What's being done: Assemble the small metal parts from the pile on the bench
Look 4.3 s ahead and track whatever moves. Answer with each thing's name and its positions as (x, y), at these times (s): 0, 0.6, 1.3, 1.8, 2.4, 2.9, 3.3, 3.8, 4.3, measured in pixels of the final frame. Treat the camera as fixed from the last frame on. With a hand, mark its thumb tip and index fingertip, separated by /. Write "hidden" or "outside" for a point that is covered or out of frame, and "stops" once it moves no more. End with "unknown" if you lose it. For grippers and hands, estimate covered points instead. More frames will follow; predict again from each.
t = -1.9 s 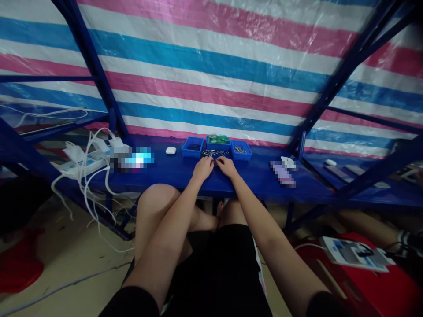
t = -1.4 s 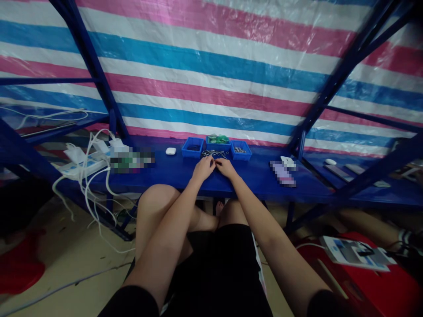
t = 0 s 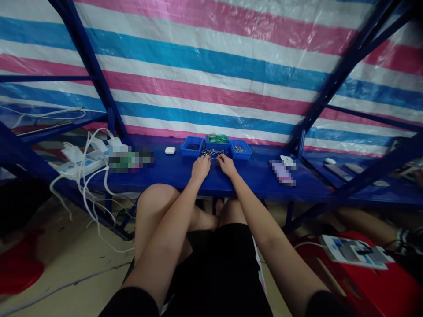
right hand: (218, 158)/(216, 159) (219, 157)/(217, 161) (218, 159)/(216, 160) (218, 158)/(217, 161) (218, 158)/(216, 161) (219, 163)/(214, 162) (222, 158)/(225, 147) (212, 160)/(214, 157) (214, 161)/(211, 162)

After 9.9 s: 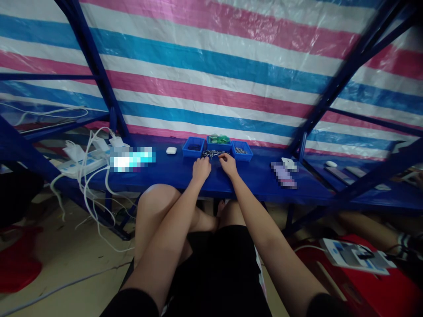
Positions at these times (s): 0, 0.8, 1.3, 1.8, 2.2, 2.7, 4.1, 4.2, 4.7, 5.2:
right hand: (222, 159)/(218, 158) (221, 161)/(217, 162) (230, 155)/(233, 146) (214, 162)/(215, 157) (220, 161)/(221, 158) (221, 162)/(216, 160) (218, 162)/(214, 154) (217, 162)/(214, 154) (218, 159)/(216, 158) (217, 159)/(216, 160)

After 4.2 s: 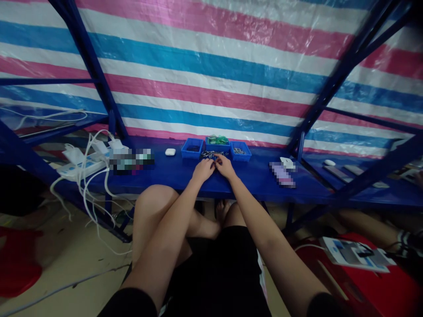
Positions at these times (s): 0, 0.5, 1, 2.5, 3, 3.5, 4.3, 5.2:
right hand: (216, 163)/(213, 155) (217, 159)/(215, 159) (216, 160)/(215, 161) (215, 162)/(213, 162) (217, 161)/(214, 161) (216, 162)/(213, 163) (213, 165)/(211, 166) (218, 158)/(217, 161)

